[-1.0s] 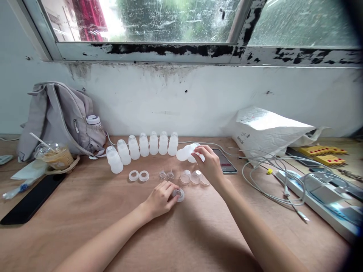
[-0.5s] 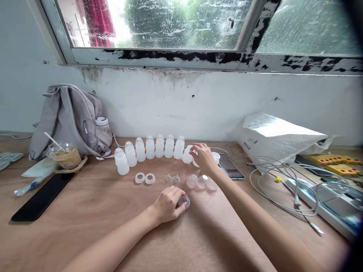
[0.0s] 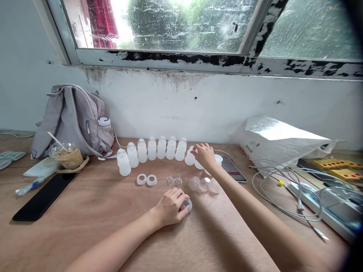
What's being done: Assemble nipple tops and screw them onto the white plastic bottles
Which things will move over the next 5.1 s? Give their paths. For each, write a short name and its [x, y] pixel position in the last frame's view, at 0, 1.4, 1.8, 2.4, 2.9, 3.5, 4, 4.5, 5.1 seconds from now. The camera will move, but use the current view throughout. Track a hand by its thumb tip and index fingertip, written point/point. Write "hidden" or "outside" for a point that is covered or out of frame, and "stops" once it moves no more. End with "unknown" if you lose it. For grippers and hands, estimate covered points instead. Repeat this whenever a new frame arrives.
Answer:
white screw ring: [187, 206] [185, 200] [184, 199] [185, 198] [186, 199] [187, 200] [187, 200] [188, 201] [190, 193]
clear silicone nipple: [186, 203] [184, 197] [183, 197] [184, 196] [185, 198] [185, 198] [185, 198] [184, 197] [181, 191]
left hand: [188, 207]/[189, 200] [187, 200]/[187, 195] [185, 199]/[186, 196] [182, 194]/[183, 193] [182, 196]/[184, 195] [182, 195]/[185, 195] [183, 196]/[185, 196] [181, 195]/[184, 196] [184, 196]/[183, 189]
right hand: [192, 150]/[193, 150] [192, 199]/[188, 197] [189, 198]/[187, 198] [186, 201]/[185, 192] [185, 204]/[184, 193] [186, 204]/[184, 193] [185, 206]/[184, 192] [187, 206]/[184, 192] [188, 198]/[186, 188]

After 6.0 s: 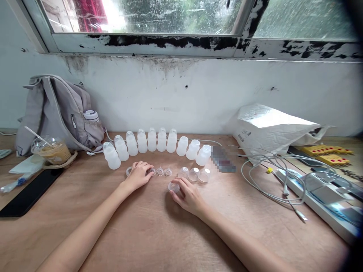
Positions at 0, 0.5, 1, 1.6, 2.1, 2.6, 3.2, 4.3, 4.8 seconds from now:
white screw ring: [174, 187] [173, 186] [169, 187] [168, 187] [169, 187] [169, 185] [150, 180] [146, 172] [146, 172]
left hand: [153, 172]/[155, 170] [154, 173]/[155, 169] [151, 173]/[152, 170] [154, 173]/[156, 169] [157, 173]/[157, 169] [149, 175]/[149, 166] [137, 174]/[140, 166] [138, 177]/[144, 170] [140, 177]/[145, 167]
right hand: [173, 191]/[171, 184] [173, 191]/[171, 185] [171, 192]/[170, 191] [170, 193]/[171, 192] [171, 192]/[171, 192] [172, 190]/[170, 186] [153, 187]/[151, 185] [174, 139]/[172, 131] [171, 141]/[171, 135]

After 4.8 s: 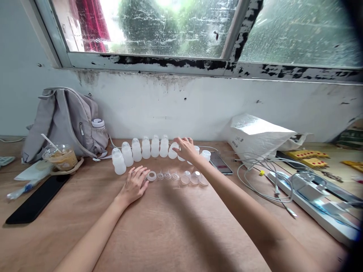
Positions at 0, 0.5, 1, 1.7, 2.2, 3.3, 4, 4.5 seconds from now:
white plastic bottle: [174, 150] [166, 186] [166, 206] [163, 206] [166, 204] [167, 205] [161, 198] [162, 199]
clear dome cap: [178, 144] [188, 178] [192, 200] [193, 204] [194, 202] [197, 201] [202, 185] [208, 188]
white screw ring: [176, 146] [181, 180] [183, 202] [182, 205] [184, 203] [186, 204] [177, 194] [177, 194]
clear silicone nipple: hidden [187, 178] [190, 201] [190, 204] [192, 202] [193, 202] [184, 192] [184, 192]
left hand: [147, 181]/[151, 171] [163, 199]/[159, 185] [167, 216]/[166, 197] [166, 218]/[164, 204] [169, 209]/[167, 205] [167, 215]/[169, 200] [162, 205]/[163, 190] [161, 206]/[162, 191]
right hand: [175, 147]/[174, 142] [190, 178]/[190, 174] [183, 207]/[180, 193] [183, 213]/[180, 198] [186, 212]/[181, 195] [187, 203]/[183, 197] [198, 186]/[195, 180] [205, 190]/[207, 186]

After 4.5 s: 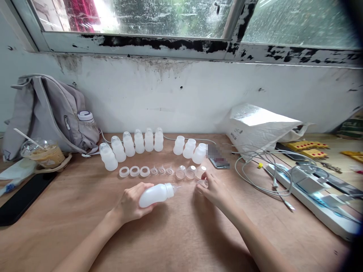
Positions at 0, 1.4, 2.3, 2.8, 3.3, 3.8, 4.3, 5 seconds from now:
white plastic bottle: [154, 195] [154, 196] [158, 204] [157, 202] [156, 199] stops
white screw ring: [170, 190] [170, 190] [175, 200] [176, 197] [174, 192] [175, 194] [175, 193] [176, 190]
clear silicone nipple: [176, 188] [177, 188] [182, 198] [183, 196] [180, 190] [181, 192] [181, 191] [182, 188]
left hand: [152, 203]/[154, 188] [153, 204]/[155, 188] [160, 214]/[158, 201] [160, 209]/[157, 204] [159, 202]/[155, 203] [160, 204]/[156, 204] [161, 204]/[156, 204] [158, 193]/[157, 202]
right hand: [200, 184]/[202, 181] [187, 182]/[188, 186] [176, 194]/[176, 200] [175, 205]/[173, 193] [181, 189]/[177, 187] [182, 188]/[185, 191] [182, 187]/[186, 192] [185, 185]/[185, 187]

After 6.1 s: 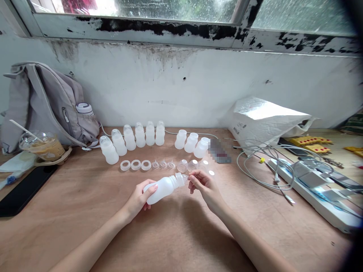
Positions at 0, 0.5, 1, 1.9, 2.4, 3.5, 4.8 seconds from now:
white plastic bottle: [161, 189] [156, 178] [159, 179] [169, 138] stops
white screw ring: [180, 180] [179, 190] [178, 191] [178, 191] [178, 191] [153, 189] [148, 189]
clear silicone nipple: [185, 178] [180, 188] [179, 189] [179, 189] [179, 189] [156, 188] [152, 188]
left hand: [158, 185]/[160, 187] [154, 179]/[155, 176] [157, 187]/[158, 174] [153, 184]/[153, 175] [153, 184]/[154, 176] [155, 194]/[159, 179] [149, 196]/[153, 183]
right hand: [190, 175]/[190, 177] [180, 184]/[181, 186] [173, 169]/[173, 171] [173, 133]/[171, 134] [175, 133]/[172, 133] [159, 193]/[159, 190] [158, 193]/[154, 188]

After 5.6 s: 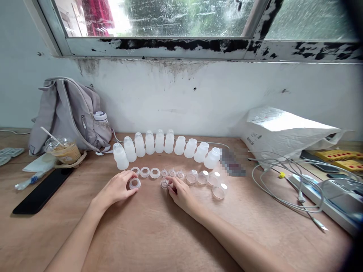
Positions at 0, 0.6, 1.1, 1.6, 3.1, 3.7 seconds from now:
capped white plastic bottle: [169, 142] [169, 142] [169, 142] [169, 142] [173, 199] [176, 206]
left hand: [137, 188]/[137, 180] [135, 186]/[134, 182] [138, 186]/[141, 174] [139, 184]/[142, 174] [169, 212]/[167, 191] [171, 217]/[171, 200]
right hand: [171, 187]/[165, 180] [170, 184]/[169, 184] [170, 183]/[169, 185] [176, 149]/[173, 142] [193, 196]/[191, 191] [188, 209]/[185, 198]

